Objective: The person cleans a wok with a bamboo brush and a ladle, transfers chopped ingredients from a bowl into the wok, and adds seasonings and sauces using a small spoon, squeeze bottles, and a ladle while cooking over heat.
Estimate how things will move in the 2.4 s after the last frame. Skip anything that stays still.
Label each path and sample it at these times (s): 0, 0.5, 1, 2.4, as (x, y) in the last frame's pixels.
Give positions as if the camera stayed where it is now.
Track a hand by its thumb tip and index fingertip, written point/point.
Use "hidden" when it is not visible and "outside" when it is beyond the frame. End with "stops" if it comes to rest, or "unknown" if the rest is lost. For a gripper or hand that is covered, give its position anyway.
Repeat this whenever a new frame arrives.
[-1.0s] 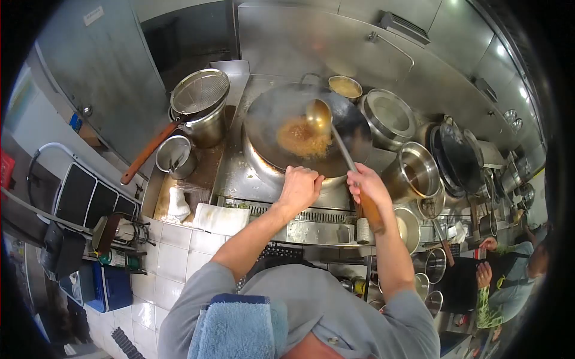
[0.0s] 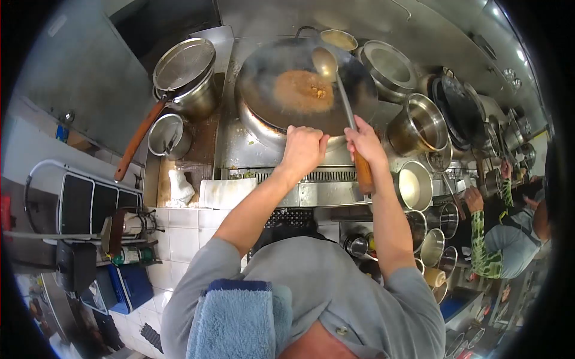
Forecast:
large black wok: (306, 86) (304, 85) (309, 81) (329, 77)
steel ladle with wooden handle: (346, 106) (339, 121) (343, 107) (357, 135)
left hand: (326, 136)/(318, 142) (321, 133)/(313, 138) (320, 126)/(311, 131) (324, 118)/(308, 117)
right hand: (345, 130)/(343, 125) (346, 140)/(342, 137) (347, 131)/(345, 118) (382, 221)/(383, 179)

